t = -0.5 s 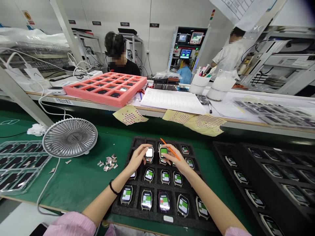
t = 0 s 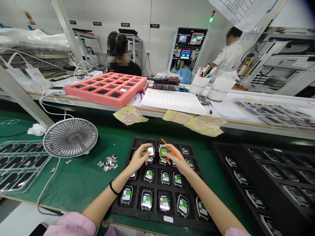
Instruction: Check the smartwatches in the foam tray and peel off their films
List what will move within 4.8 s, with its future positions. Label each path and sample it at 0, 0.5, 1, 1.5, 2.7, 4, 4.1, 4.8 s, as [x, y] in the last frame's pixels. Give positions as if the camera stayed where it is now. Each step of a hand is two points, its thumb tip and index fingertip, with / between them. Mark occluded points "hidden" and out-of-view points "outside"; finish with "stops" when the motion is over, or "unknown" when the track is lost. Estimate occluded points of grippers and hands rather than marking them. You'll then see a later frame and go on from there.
silver smartwatch: [150, 152] [150, 153] [147, 153] [150, 151] [154, 162] [150, 157] stops
silver smartwatch: [163, 152] [164, 152] [164, 153] [164, 151] [158, 161] [156, 156] stops
orange stick tool: [171, 149] [171, 149] [171, 149] [171, 149] [167, 161] [178, 154] [178, 156] [179, 160]
left hand: [152, 152]/[152, 145] [153, 153]/[152, 147] [151, 150]/[150, 149] [154, 154]/[152, 145] [159, 167]/[159, 155] [156, 163]/[155, 149] stops
right hand: [163, 153]/[162, 148] [164, 151]/[163, 148] [164, 151]/[163, 148] [164, 150]/[163, 147] [158, 162]/[153, 155] [178, 147]/[166, 152] [178, 149]/[166, 158] [178, 154]/[165, 160]

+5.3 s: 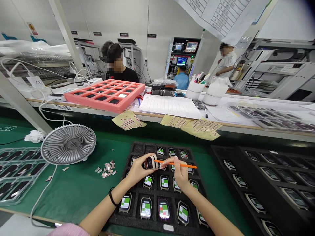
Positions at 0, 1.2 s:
orange stick tool: [176, 164] [169, 160]
right hand: [174, 158]/[162, 166] [158, 162]/[168, 161]

